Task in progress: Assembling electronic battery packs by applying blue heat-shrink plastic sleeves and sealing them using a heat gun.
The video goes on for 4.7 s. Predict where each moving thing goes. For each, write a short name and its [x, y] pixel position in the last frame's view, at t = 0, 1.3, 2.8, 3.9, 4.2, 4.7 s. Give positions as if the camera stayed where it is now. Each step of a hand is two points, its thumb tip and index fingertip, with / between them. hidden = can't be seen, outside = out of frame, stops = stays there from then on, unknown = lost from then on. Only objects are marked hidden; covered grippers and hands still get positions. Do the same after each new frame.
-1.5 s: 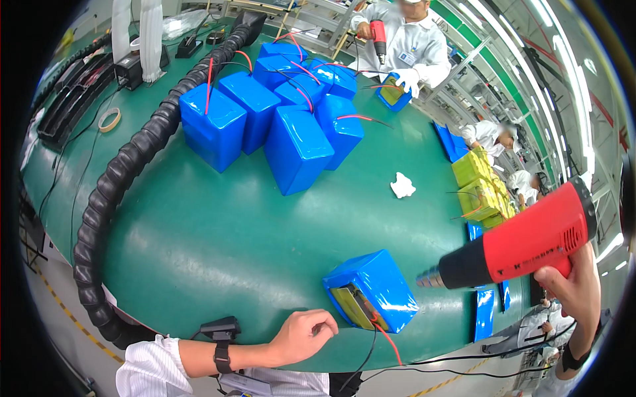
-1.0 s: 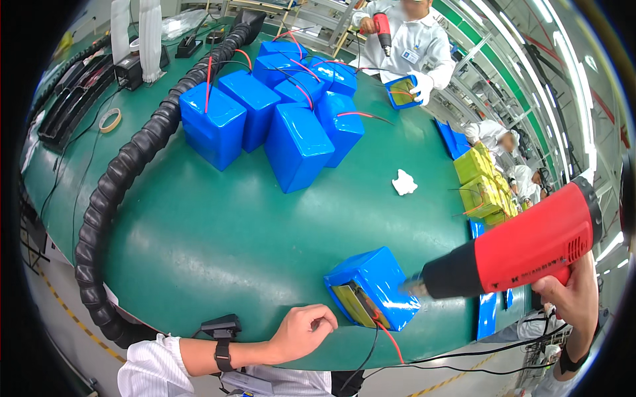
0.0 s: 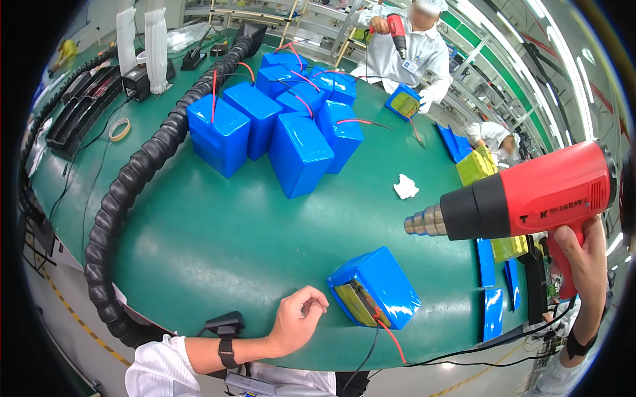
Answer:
red and black heat gun: [535, 198] [532, 269] [418, 342] [407, 347] [401, 350] [398, 356]
battery pack in blue shrink sleeve: [375, 288] [370, 273] [322, 272] stops
left hand: [317, 305]/[322, 307] [359, 331]/[394, 313] [309, 301]/[347, 241] [336, 249]/[346, 231] [339, 270]/[350, 238] [327, 284]/[350, 244]
right hand: [555, 231]/[567, 207] [533, 291]/[534, 288] [412, 364]/[419, 353] [401, 368]/[411, 356] [394, 372]/[406, 359] [390, 376]/[398, 365]

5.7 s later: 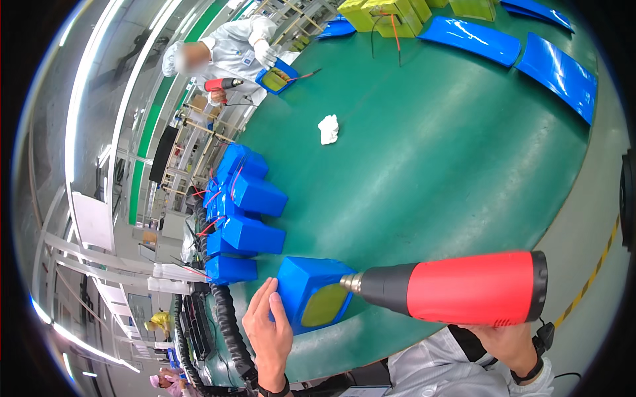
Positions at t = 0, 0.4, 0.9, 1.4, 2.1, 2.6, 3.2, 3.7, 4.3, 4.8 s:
red and black heat gun: [457, 289] [460, 290] [457, 289] [459, 282] [452, 290] [487, 278] [447, 284] [468, 274] [447, 305] [427, 318]
battery pack in blue shrink sleeve: [314, 293] [313, 292] [315, 292] [315, 292] [308, 302] [310, 296] [305, 293] [301, 292] stops
left hand: [274, 294]/[273, 281] [269, 296]/[271, 282] [294, 299]/[279, 278] [304, 312]/[281, 274] [307, 339]/[294, 280] [318, 325]/[298, 280] [292, 266]/[268, 252] [279, 280]/[264, 258] [268, 286]/[263, 272] [243, 288]/[247, 275]
right hand: [459, 324]/[471, 297] [462, 323]/[476, 297] [462, 323]/[477, 295] [464, 315]/[476, 290] [462, 324]/[478, 293] [489, 310]/[500, 290] [455, 316]/[468, 289] [475, 307]/[488, 281] [460, 340]/[470, 305] [440, 346]/[450, 311]

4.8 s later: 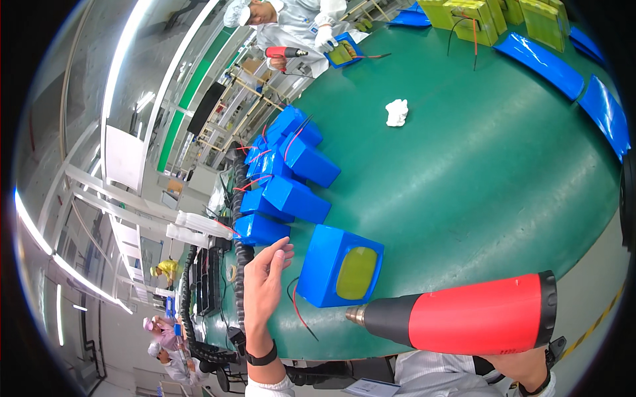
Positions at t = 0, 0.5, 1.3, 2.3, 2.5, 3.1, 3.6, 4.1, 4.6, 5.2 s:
red and black heat gun: [462, 319] [467, 314] [478, 291] [480, 212] [486, 202] [447, 149] [404, 133] [596, 116] [591, 213] [575, 229]
battery pack in blue shrink sleeve: [341, 266] [341, 266] [341, 266] [341, 266] [341, 266] [348, 268] [336, 276] [349, 270] [349, 261] [327, 261]
left hand: [280, 251]/[286, 239] [285, 254]/[290, 243] [306, 266]/[306, 248] [286, 272]/[289, 266] [299, 275]/[303, 269] [331, 300]/[338, 299] [313, 297]/[318, 295] [373, 311]/[348, 239] [347, 267]/[330, 206] [289, 253]/[309, 235]
right hand: [466, 349]/[485, 315] [471, 349]/[491, 314] [485, 328]/[505, 303] [513, 263]/[528, 216] [522, 258]/[536, 212] [494, 215]/[500, 81] [452, 193]/[453, 64] [620, 167]/[612, 153] [602, 246]/[590, 252] [584, 257]/[575, 258]

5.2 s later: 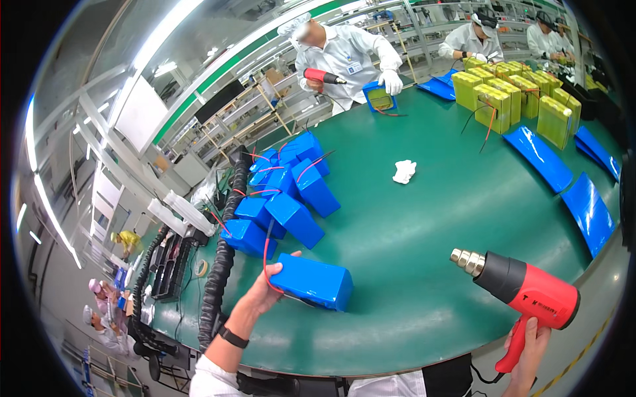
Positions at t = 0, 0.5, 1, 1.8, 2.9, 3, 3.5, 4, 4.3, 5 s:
red and black heat gun: [532, 292] [518, 296] [479, 322] [483, 308] [476, 334] [474, 337] [468, 340] [466, 345] [466, 344] [447, 362]
battery pack in blue shrink sleeve: [312, 282] [321, 296] [326, 292] stops
left hand: [281, 266]/[297, 256] [277, 280]/[293, 274] [291, 282]/[291, 265] [283, 289]/[288, 281] [279, 297]/[277, 290] [279, 296]/[276, 289] [277, 296]/[274, 290] [278, 294]/[276, 287] [277, 295]/[276, 288] [270, 297]/[261, 287]
right hand: [537, 313]/[529, 316] [525, 318]/[521, 318] [484, 343]/[491, 333] [484, 334]/[496, 318] [474, 360]/[494, 334] [470, 364]/[491, 337] [460, 374]/[483, 345] [460, 373]/[481, 346] [460, 370]/[482, 344] [458, 381]/[469, 361]

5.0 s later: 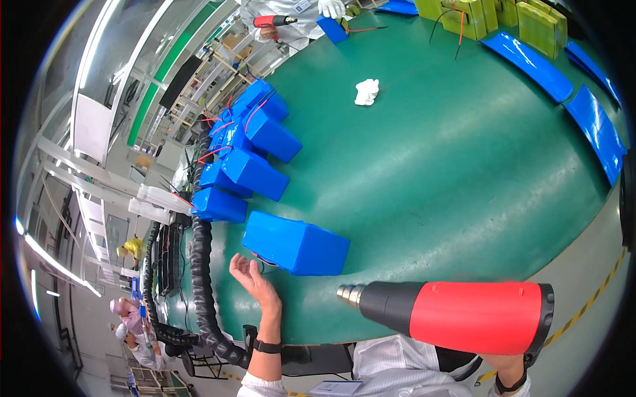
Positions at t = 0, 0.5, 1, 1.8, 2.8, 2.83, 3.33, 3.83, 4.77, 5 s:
red and black heat gun: [457, 314] [474, 312] [491, 293] [484, 300] [483, 299] [486, 295] [474, 308] [474, 308] [456, 308] [459, 306]
battery pack in blue shrink sleeve: [295, 244] [297, 241] [297, 263] [298, 268] [303, 265] [304, 266] [292, 277] [287, 274] stops
left hand: [249, 262]/[239, 253] [275, 255]/[267, 209] [280, 290]/[255, 254] [278, 301]/[244, 260] [292, 287]/[276, 233] [290, 288]/[276, 234] [257, 294]/[287, 273] [246, 294]/[281, 288] [281, 324]/[260, 284] [278, 324]/[260, 285]
right hand: [471, 335]/[482, 312] [479, 335]/[500, 305] [487, 325]/[509, 294] [485, 332]/[508, 302] [484, 339]/[508, 308] [485, 337]/[509, 307] [480, 330]/[504, 295] [472, 327]/[493, 289] [465, 333]/[477, 295] [468, 331]/[484, 290]

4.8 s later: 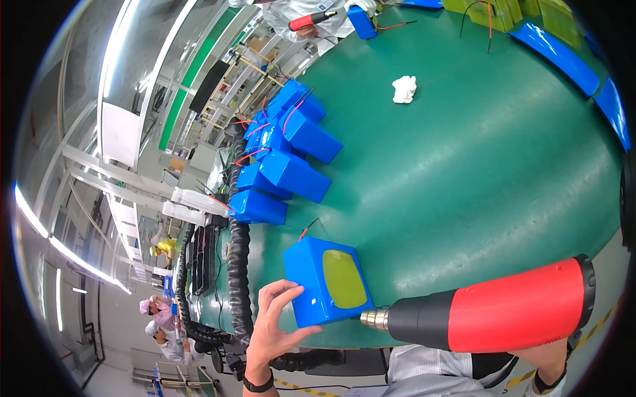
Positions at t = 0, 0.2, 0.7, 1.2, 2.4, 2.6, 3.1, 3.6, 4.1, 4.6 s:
red and black heat gun: [495, 313] [497, 310] [470, 319] [467, 320] hidden hidden [496, 295] [518, 285] [513, 287] [512, 287]
left hand: [321, 328]/[302, 289] [318, 328]/[302, 289] [300, 314]/[286, 276] [316, 285]/[305, 249] [272, 279]/[265, 250] [268, 288]/[263, 259] [316, 318]/[295, 278] [313, 303]/[293, 276] [317, 314]/[295, 280] [323, 321]/[295, 285]
right hand: [501, 338]/[515, 299] [504, 336]/[522, 294] [480, 347]/[501, 307] [475, 353]/[496, 312] unknown

